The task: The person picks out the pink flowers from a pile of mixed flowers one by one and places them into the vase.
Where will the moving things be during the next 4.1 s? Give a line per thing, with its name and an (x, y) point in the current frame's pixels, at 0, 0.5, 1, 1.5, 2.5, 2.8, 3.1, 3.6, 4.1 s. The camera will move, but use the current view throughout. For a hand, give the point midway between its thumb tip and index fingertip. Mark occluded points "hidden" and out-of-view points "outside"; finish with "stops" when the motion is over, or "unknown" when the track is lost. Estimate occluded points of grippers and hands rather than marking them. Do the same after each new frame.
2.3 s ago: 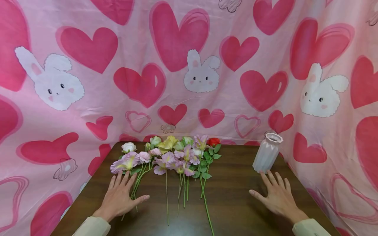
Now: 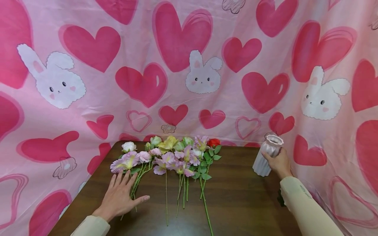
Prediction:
white ribbed vase: (267, 155) (266, 156) (260, 157) (253, 158) (239, 159) stops
right hand: (274, 151) (276, 153) (269, 153) (262, 154) (247, 154) (247, 154) (250, 156) (242, 171) (236, 182)

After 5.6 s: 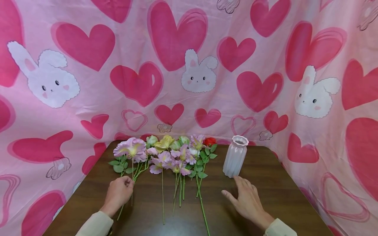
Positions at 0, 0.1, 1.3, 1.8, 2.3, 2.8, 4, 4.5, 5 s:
pink-purple poppy flower: (132, 151) (135, 150) (166, 144) (180, 144) (191, 146) (200, 146) (214, 151) (218, 152) (225, 147)
left hand: (132, 186) (135, 185) (161, 182) (172, 183) (182, 184) (188, 184) (200, 187) stops
right hand: (229, 185) (229, 185) (225, 186) (223, 185) (221, 185) (218, 183) (206, 177) (205, 177) (211, 171)

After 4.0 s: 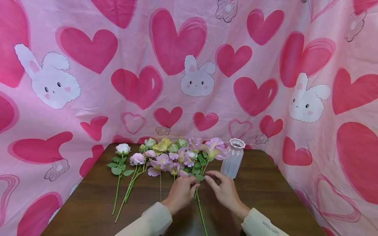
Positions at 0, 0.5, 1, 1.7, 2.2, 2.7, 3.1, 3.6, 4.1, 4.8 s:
pink-purple poppy flower: (213, 152) (216, 154) (223, 148) (239, 135) (251, 125) (265, 118) (270, 114) (262, 122) (256, 128) (245, 139)
left hand: (199, 188) (201, 190) (201, 190) (186, 188) (178, 191) (173, 192) stops
right hand: (205, 178) (204, 178) (210, 172) (224, 156) (236, 145) (249, 135) (254, 130) (248, 138) (245, 145) (242, 151)

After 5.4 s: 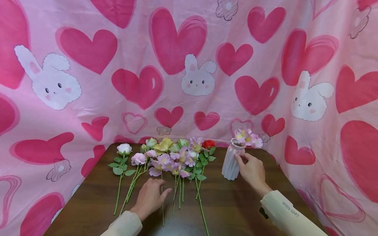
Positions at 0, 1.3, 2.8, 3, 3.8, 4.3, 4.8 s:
pink rose sprig: (139, 166) (139, 166) (139, 166) (139, 166) (141, 161) (143, 151) (153, 147)
left hand: (168, 190) (159, 192) (123, 205) (124, 206) (126, 199) (130, 193) (140, 190)
right hand: (238, 156) (222, 183) (222, 184) (222, 183) (222, 184) stops

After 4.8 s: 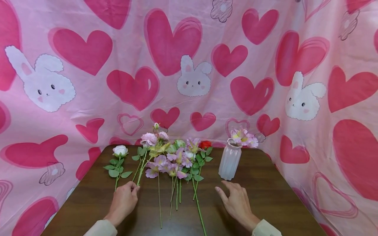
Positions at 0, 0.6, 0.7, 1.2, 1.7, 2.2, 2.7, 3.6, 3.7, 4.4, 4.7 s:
pink rose sprig: (150, 148) (168, 146) (169, 146) (177, 146) (184, 145) (191, 144) (202, 146) (218, 149) (220, 150) (232, 157) (232, 157)
left hand: (136, 192) (151, 191) (153, 191) (161, 191) (168, 191) (174, 190) (183, 192) (193, 195) (194, 195) (199, 197) (199, 197)
right hand: (219, 187) (216, 189) (215, 190) (210, 192) (206, 192) (204, 190) (202, 188) (201, 185) stops

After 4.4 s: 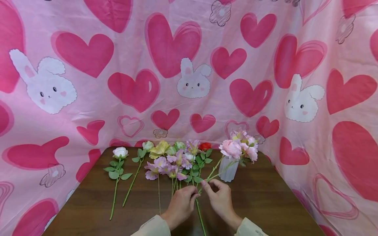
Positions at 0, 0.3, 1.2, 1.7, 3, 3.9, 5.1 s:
pink rose sprig: (232, 158) (232, 158) (250, 146) (260, 137) (285, 117) (258, 122) (253, 137)
left hand: (199, 198) (199, 198) (186, 195) (175, 194) (167, 196) stops
right hand: (202, 185) (203, 186) (220, 173) (229, 161) (250, 134) (242, 145) (237, 155)

